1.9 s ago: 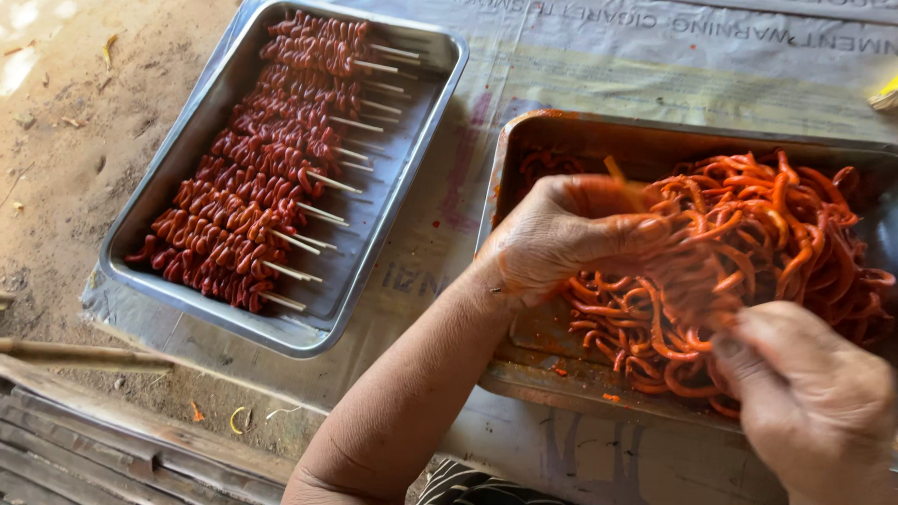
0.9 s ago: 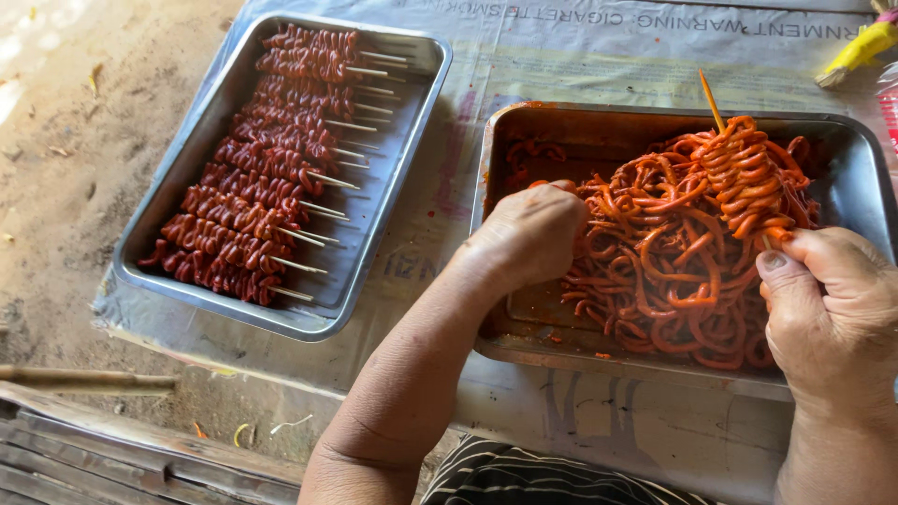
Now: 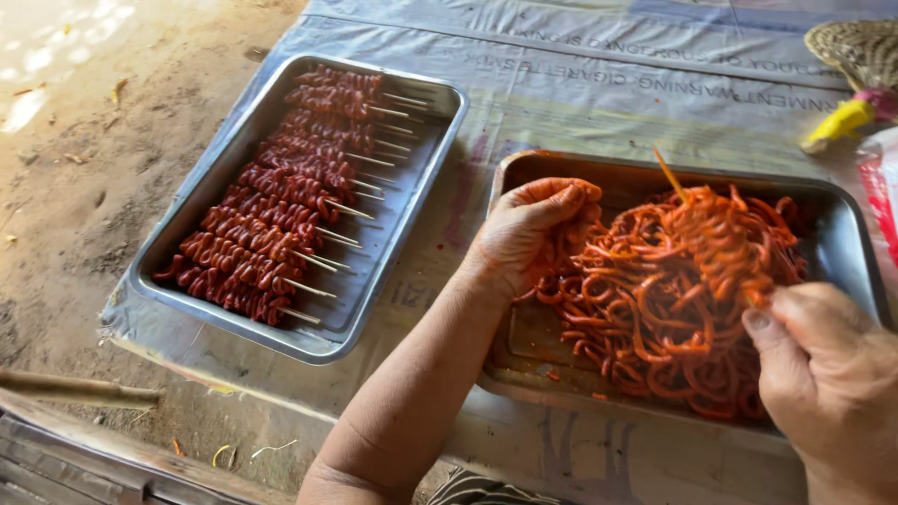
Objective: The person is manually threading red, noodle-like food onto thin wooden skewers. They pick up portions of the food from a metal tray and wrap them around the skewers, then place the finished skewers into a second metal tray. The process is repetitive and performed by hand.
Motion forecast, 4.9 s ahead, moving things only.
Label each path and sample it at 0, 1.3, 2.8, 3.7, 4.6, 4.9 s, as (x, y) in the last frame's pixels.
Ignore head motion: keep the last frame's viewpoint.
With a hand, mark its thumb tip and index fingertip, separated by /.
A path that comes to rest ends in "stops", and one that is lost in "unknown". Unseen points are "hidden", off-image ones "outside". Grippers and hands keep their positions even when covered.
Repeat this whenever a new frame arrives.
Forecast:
wooden skewer threaded with red food: (716, 245) (665, 273) (670, 275) (661, 283) (672, 263) (658, 272)
long red food strand: (578, 224) (603, 230) (607, 214) (596, 218) (599, 234) (597, 213)
left hand: (573, 190)/(589, 192) (599, 202)/(614, 209) (607, 210)/(613, 206) (582, 204)/(585, 193) (594, 198)/(599, 236) (582, 200)/(594, 202)
right hand: (756, 309)/(760, 308) (715, 330)/(725, 317) (715, 334)/(723, 319) (713, 337)/(709, 322) (717, 335)/(718, 322) (710, 337)/(710, 324)

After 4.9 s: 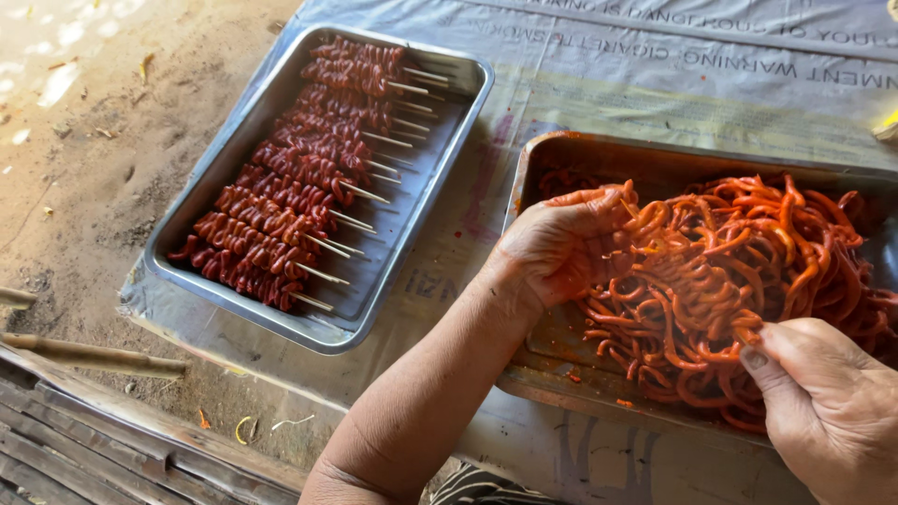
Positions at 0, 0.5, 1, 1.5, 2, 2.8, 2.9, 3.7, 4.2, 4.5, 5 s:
long red food strand: (629, 208) (629, 209) (624, 233) (628, 211) (627, 213) (639, 192) (629, 193) (638, 206) (637, 206) (631, 206) (644, 216)
left hand: (612, 193)/(625, 195) (618, 204)/(626, 205) (610, 191)/(618, 171) (602, 198)/(610, 186) (613, 205)/(617, 192) (619, 202)/(639, 199) (607, 194)/(625, 187) (616, 202)/(627, 205) (623, 203)/(636, 201) (618, 200)/(626, 200) (615, 205)/(639, 201)

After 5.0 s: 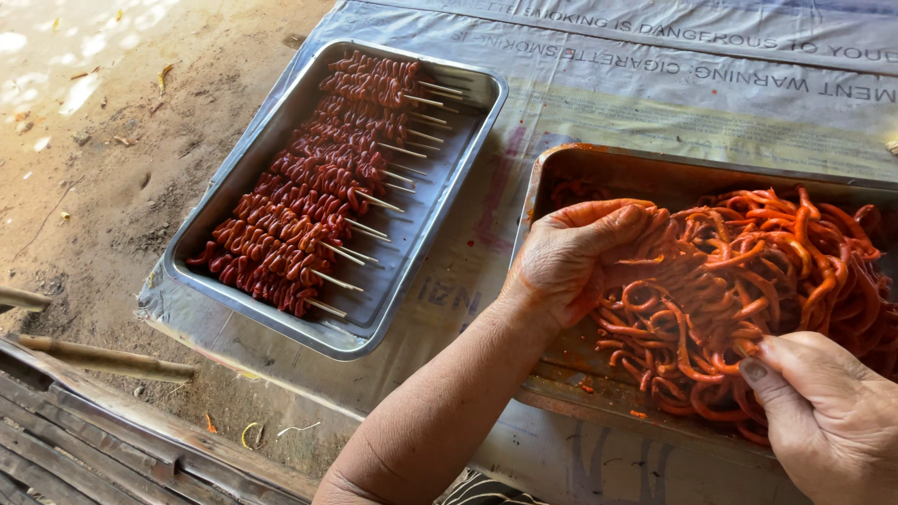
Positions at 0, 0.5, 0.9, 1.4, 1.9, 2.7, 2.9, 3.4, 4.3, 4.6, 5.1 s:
wooden skewer threaded with red food: (704, 283) (699, 283) (706, 271) (686, 260) (685, 259) (680, 262) (678, 265) (675, 270) (806, 258) (890, 253) outside
left hand: (627, 210)/(651, 207) (658, 240)/(671, 228) (674, 242)/(685, 211) (699, 292)/(705, 254) (703, 304)/(710, 280) (710, 317)/(713, 283) (679, 263)/(694, 237) (659, 256)/(668, 239) (574, 315)/(581, 311) (642, 242)/(628, 251) (838, 179)/(834, 181)
right hand: (747, 359)/(755, 342) (746, 373)/(736, 356) (752, 356)/(760, 340) (724, 346)/(735, 337) (727, 352)/(733, 332) (729, 339)/(736, 327) (726, 337)/(732, 324) (720, 346)/(731, 334) (848, 357)/(847, 364) outside outside

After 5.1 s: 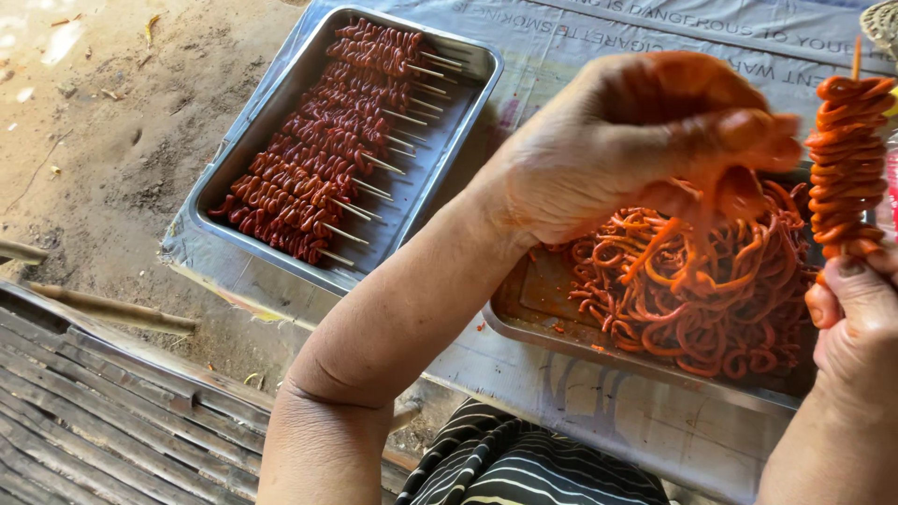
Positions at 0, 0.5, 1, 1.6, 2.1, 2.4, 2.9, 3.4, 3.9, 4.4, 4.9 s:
wooden skewer threaded with red food: (847, 166) (796, 179) (793, 183) (774, 189) (712, 208) (677, 228) (663, 236) (659, 235) (671, 220) (652, 228) (649, 234)
short red food strand: hidden hidden hidden (605, 156) (599, 165) (589, 161) (601, 165) (609, 170) (630, 169) (591, 159) (594, 166)
left hand: (745, 148)/(751, 150) (535, 232)/(540, 235) (543, 233)/(558, 228) (614, 165)/(609, 167) (593, 152)/(601, 149) (573, 146)/(586, 147) (583, 153)/(600, 159) (589, 158)/(606, 164) (598, 169)/(600, 195) (584, 154)/(598, 151) (590, 166)/(599, 165)
right hand: (836, 264)/(842, 273) (807, 259)/(804, 256) (805, 258)/(805, 256) (792, 265)/(788, 264) (752, 275)/(759, 272) (719, 287)/(731, 285) (705, 287)/(720, 283) (700, 289)/(713, 285) stops

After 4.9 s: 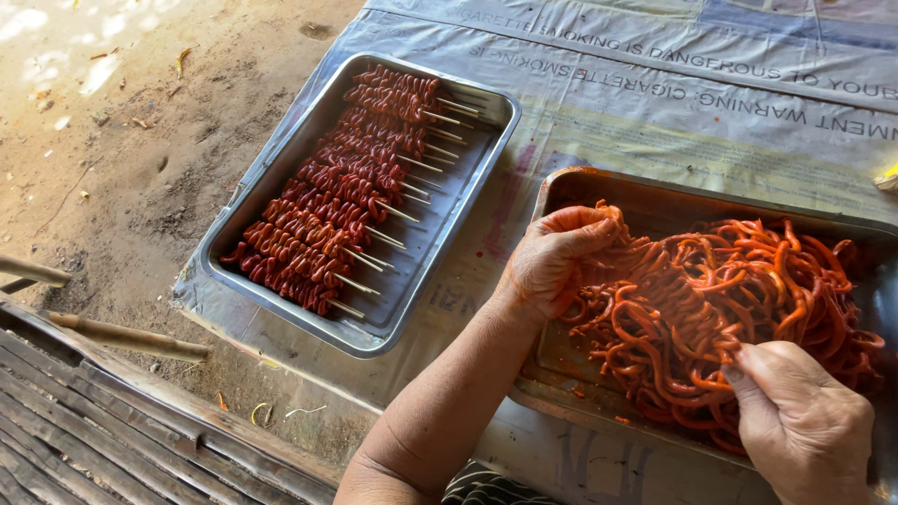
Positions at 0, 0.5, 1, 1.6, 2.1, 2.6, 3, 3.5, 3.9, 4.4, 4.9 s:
wooden skewer threaded with red food: (671, 295) (677, 299) (678, 302) (673, 302) (677, 298) (737, 273) (742, 266) (874, 237) outside (771, 273) (703, 311)
short red food strand: (610, 222) (628, 244) (621, 239) (625, 243) (647, 238) hidden hidden hidden hidden hidden hidden
left hand: (606, 222)/(616, 221) (621, 231)/(633, 219) (600, 225)/(612, 212) (607, 226)/(613, 212) (630, 237)/(649, 232) (583, 266)/(580, 261) (576, 253)/(588, 249) (582, 246)/(584, 247) (622, 239)/(621, 224) (631, 236)/(647, 227) (617, 227)/(619, 209)
right hand: (730, 364)/(743, 352) (734, 374)/(737, 365) (727, 373)/(736, 367) (731, 375)/(738, 367) (729, 375)/(733, 365) (789, 367)/(790, 374) (786, 363)/(790, 366) (890, 344)/(878, 350) outside (820, 360)/(833, 361) (758, 381)/(768, 376)

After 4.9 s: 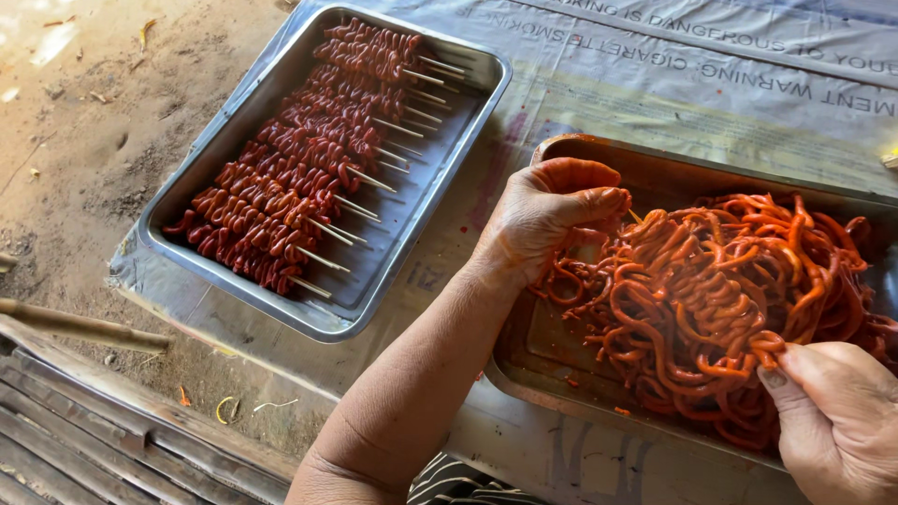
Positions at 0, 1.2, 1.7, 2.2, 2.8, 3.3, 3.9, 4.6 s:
wooden skewer threaded with red food: (702, 288) (698, 279) (725, 269) (729, 265) (755, 254) (765, 253) (764, 245) (757, 243)
thin red food strand: hidden hidden hidden hidden (602, 195) (634, 214) hidden hidden
left hand: (611, 192)/(613, 175) (625, 196)/(640, 195) (619, 212)/(615, 171) (573, 241)/(568, 248) (574, 164)/(588, 156) (587, 184)/(626, 152) (575, 270)/(583, 273) (590, 229)/(584, 224)
right hand: (761, 362)/(773, 355) (752, 360)/(760, 351) (773, 363)/(772, 351) (787, 368)/(789, 361) (806, 353)/(803, 350) (807, 345)/(792, 349) (808, 343)/(807, 347) (800, 343)/(809, 347)

